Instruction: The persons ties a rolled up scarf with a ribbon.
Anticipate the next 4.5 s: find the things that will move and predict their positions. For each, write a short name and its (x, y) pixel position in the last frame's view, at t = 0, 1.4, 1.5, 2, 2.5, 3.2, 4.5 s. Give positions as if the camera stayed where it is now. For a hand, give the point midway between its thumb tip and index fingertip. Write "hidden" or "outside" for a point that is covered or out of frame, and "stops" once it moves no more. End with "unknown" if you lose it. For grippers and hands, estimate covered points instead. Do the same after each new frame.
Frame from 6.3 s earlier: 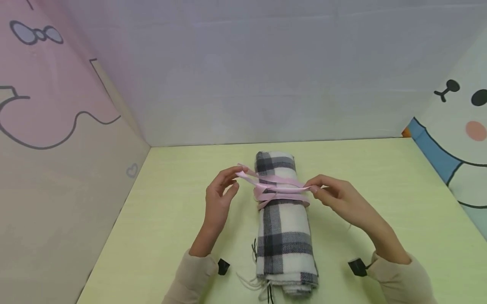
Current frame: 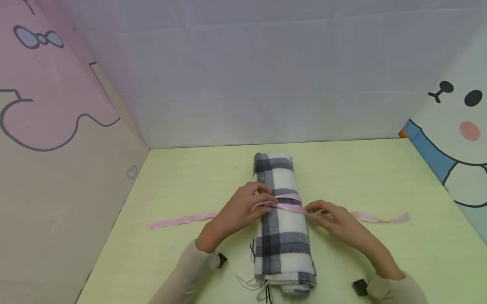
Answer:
left hand: (272, 207) (275, 202) (277, 203) (275, 202) (272, 201) (271, 198) (224, 210)
right hand: (307, 213) (327, 225) (325, 224) (325, 221) (330, 220) (328, 215) (399, 208)

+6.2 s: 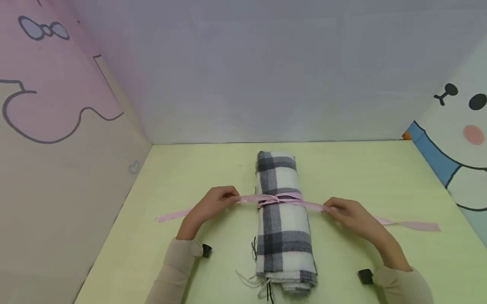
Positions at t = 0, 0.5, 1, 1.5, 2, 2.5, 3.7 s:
left hand: (239, 200) (228, 191) (219, 192) (210, 189) (203, 189) (189, 191) unknown
right hand: (323, 210) (334, 205) (338, 203) (344, 203) (348, 204) (370, 203) unknown

